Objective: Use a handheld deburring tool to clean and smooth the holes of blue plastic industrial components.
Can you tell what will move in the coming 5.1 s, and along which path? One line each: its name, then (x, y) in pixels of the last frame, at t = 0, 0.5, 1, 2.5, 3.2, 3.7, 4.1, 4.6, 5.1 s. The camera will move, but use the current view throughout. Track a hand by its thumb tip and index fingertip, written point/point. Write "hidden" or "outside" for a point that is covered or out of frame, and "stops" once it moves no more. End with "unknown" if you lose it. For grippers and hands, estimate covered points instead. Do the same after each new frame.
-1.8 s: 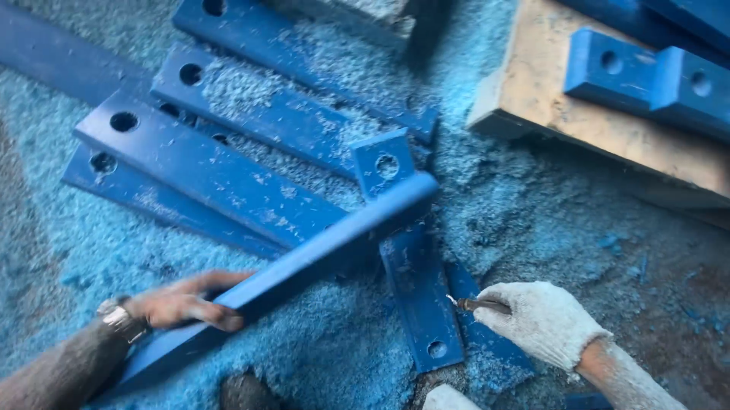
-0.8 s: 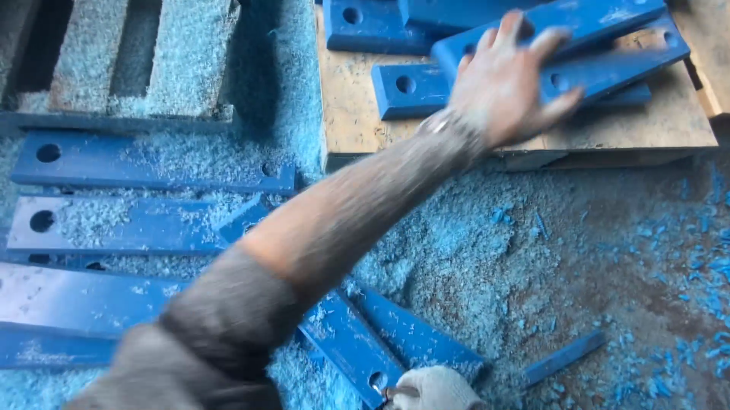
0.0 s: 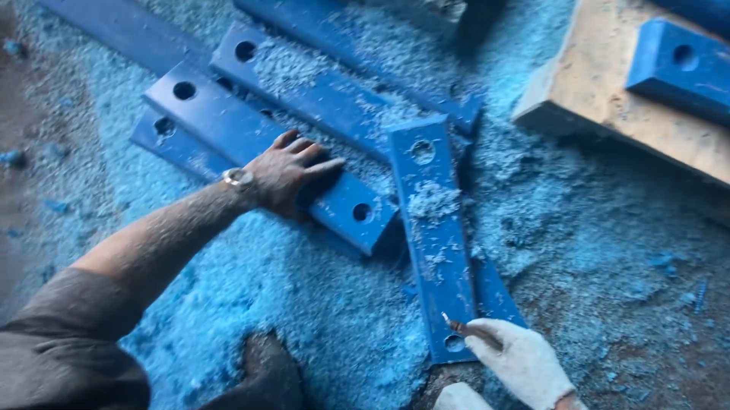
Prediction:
handheld deburring tool: (470, 331) (531, 285) (455, 220) hidden (446, 250) (481, 260) (499, 258) (497, 256) (490, 237)
blue plastic bar with two holes: (271, 154) (297, 206) (295, 223) (282, 224) (287, 224) (300, 220) (289, 181) (289, 188) (303, 221)
left hand: (303, 222)/(346, 162) (380, 251)/(395, 174) (384, 259)/(394, 185) (382, 257)/(390, 189) (381, 260)/(392, 189) (373, 229)/(398, 200) (330, 158)/(269, 110) (317, 254)/(374, 209) (372, 258)/(373, 183)
right hand: (473, 346)/(472, 332) (519, 304)/(523, 276) (461, 230)/(480, 223) (417, 228)/(433, 233) (446, 263)/(456, 253) (487, 278)/(492, 264) (501, 275)/(508, 262) (503, 274)/(504, 255) (491, 248)/(496, 229)

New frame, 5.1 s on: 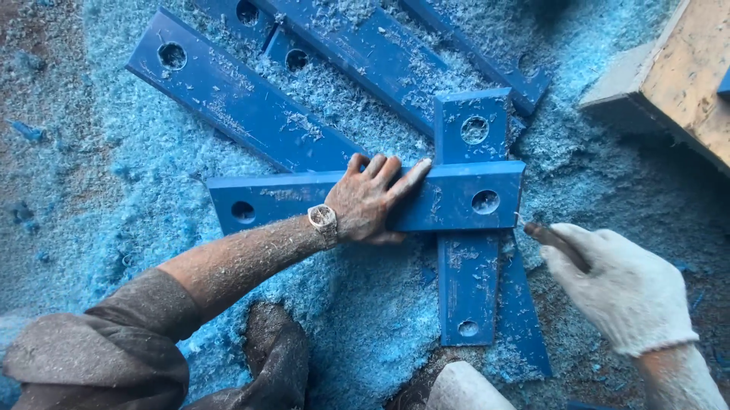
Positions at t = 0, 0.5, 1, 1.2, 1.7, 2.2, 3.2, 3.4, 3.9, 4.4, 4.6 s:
handheld deburring tool: (552, 240) (507, 196) (494, 222) (486, 220) (492, 186) (500, 219) (520, 194) (542, 208) (483, 200) (522, 224) (540, 262)
left hand: (402, 236)/(427, 156) (400, 239)/(426, 158) (402, 240)/(429, 158) (397, 237)/(421, 164) (401, 243)/(429, 159) (402, 242)/(432, 160) (404, 243)/(432, 159) (404, 244)/(432, 160) (403, 242)/(432, 160) (407, 239)/(432, 160) (382, 246)/(409, 169)
right hand: (552, 253)/(559, 233) (517, 205)/(545, 206) (496, 237)/(521, 242) (494, 246)/(500, 223) (493, 191)/(520, 204) (514, 234)/(530, 237) (522, 199)/(546, 201) (544, 214)/(564, 212) (485, 212)/(509, 210) (518, 235)/(542, 245) (552, 287)/(554, 269)

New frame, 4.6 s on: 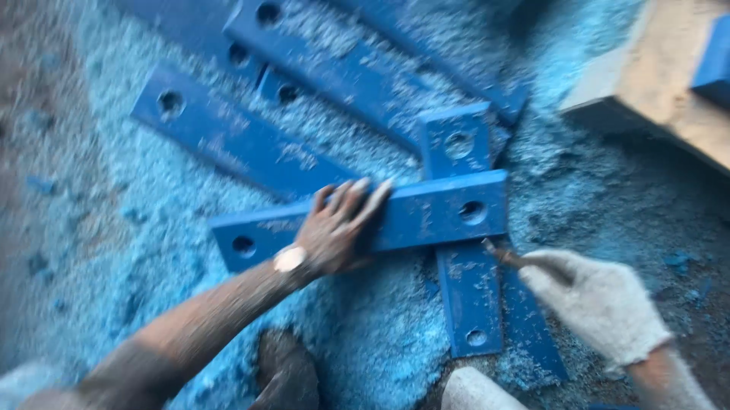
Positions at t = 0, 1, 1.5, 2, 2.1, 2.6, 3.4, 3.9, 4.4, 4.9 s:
handheld deburring tool: (519, 260) (527, 284) (514, 289) (507, 276) (507, 272) (516, 268) (601, 269) (540, 227) (519, 222) (522, 211)
blue plastic bar with two holes: (359, 222) outside outside outside hidden hidden hidden hidden hidden hidden
blue plastic bar with two holes: (253, 148) (253, 148) (253, 148) (253, 148) (246, 120) (274, 142) (412, 205) (395, 197) stops
left hand: (370, 263)/(383, 187) outside outside (360, 195)/(399, 149) (347, 204)/(396, 154) (338, 209)/(374, 144) (454, 250)/(485, 178) (440, 244)/(468, 169) stops
right hand: (532, 282)/(534, 264) (526, 294)/(520, 283) (514, 299)/(505, 288) (507, 288)/(505, 275) (506, 286)/(506, 274) (515, 283)/(514, 270) (593, 285)/(600, 257) (551, 241)/(564, 226) (533, 229)/(550, 227) (532, 219)/(554, 216)

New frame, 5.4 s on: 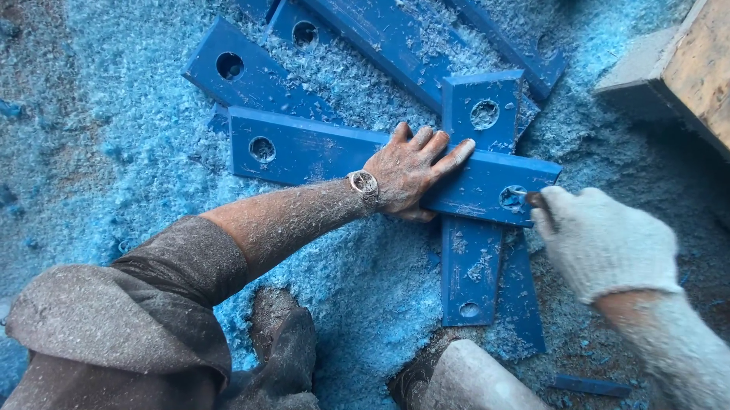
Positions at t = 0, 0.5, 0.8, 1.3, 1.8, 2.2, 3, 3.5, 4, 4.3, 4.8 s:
handheld deburring tool: (536, 202) (542, 217) (525, 224) (523, 205) (521, 185) (544, 194) (544, 203) (536, 228) (544, 227) (552, 223) (549, 215)
right hand: (543, 208)/(569, 214) (543, 226)/(567, 228) (527, 241)/(546, 246) (509, 226)/(523, 216) (529, 190)/(556, 200) (551, 200)/(573, 210) (549, 211)/(573, 225) (540, 237)/(552, 240) (551, 234)/(574, 246) (559, 233)/(580, 243) (558, 224)/(581, 230)

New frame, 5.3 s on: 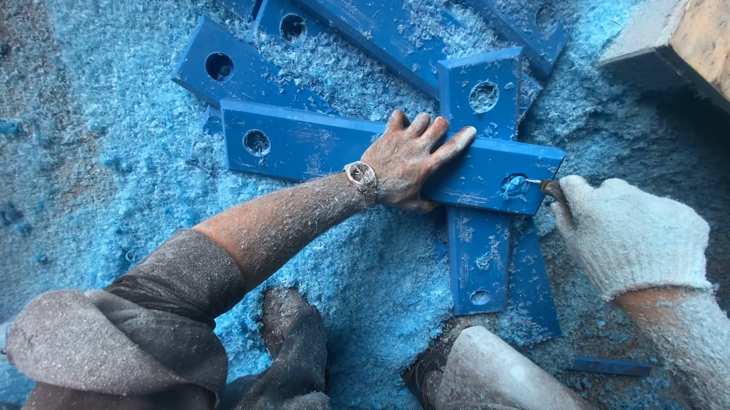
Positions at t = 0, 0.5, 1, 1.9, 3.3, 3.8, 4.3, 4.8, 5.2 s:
handheld deburring tool: (552, 189) (552, 203) (485, 234) (524, 234) (610, 226) (515, 225) (517, 195) (516, 196) (520, 220)
blue plastic bar with two holes: (388, 157) (390, 157) (389, 153) (368, 173) (378, 158) (357, 174) stops
left hand: (427, 212)/(472, 127) (429, 209)/(472, 126) (432, 204)/(473, 121) (385, 220)/(421, 144) (390, 209)/(386, 167) (384, 219)/(421, 141) (383, 225)/(418, 142) stops
right hand: (566, 201)/(595, 201) (558, 213)/(586, 226) (497, 243)/(502, 251) (529, 251)/(545, 259) (609, 254)/(618, 233) (523, 239)/(544, 233) (528, 208)/(553, 203) (524, 205)/(553, 214) (522, 231)/(547, 250)

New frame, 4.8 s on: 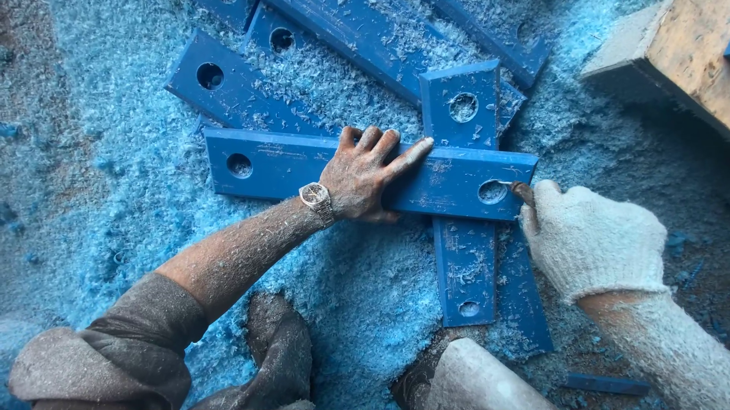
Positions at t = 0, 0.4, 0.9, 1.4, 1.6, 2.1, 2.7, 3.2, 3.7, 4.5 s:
handheld deburring tool: (524, 192) (527, 217) (504, 228) (488, 207) (498, 182) (538, 186) (490, 236) (527, 268) (540, 246) (561, 253)
blue plastic bar with two holes: (367, 174) (365, 173) (365, 173) (366, 173) (369, 174) (370, 171) (369, 171) (336, 216) outside outside
blue plastic bar with two holes: (464, 211) (464, 211) (464, 211) (464, 211) (464, 211) (464, 211) (464, 211) (464, 211) (464, 211) (461, 178)
left hand: (392, 223)/(428, 139) (393, 222)/(428, 139) (393, 223)/(430, 139) (392, 224)/(428, 140) (393, 224)/(429, 139) (397, 223)/(430, 138) (396, 218)/(429, 135) (349, 222)/(363, 176) outside (424, 186)/(492, 178)
right hand: (531, 201)/(560, 209) (529, 226)/(554, 246) (506, 240)/(519, 256) (486, 211)/(519, 232) (496, 181)/(539, 200) (545, 189)/(572, 188) (517, 242)/(513, 254) (545, 271)/(514, 272) (555, 258)/(533, 251) (571, 270)/(562, 257)

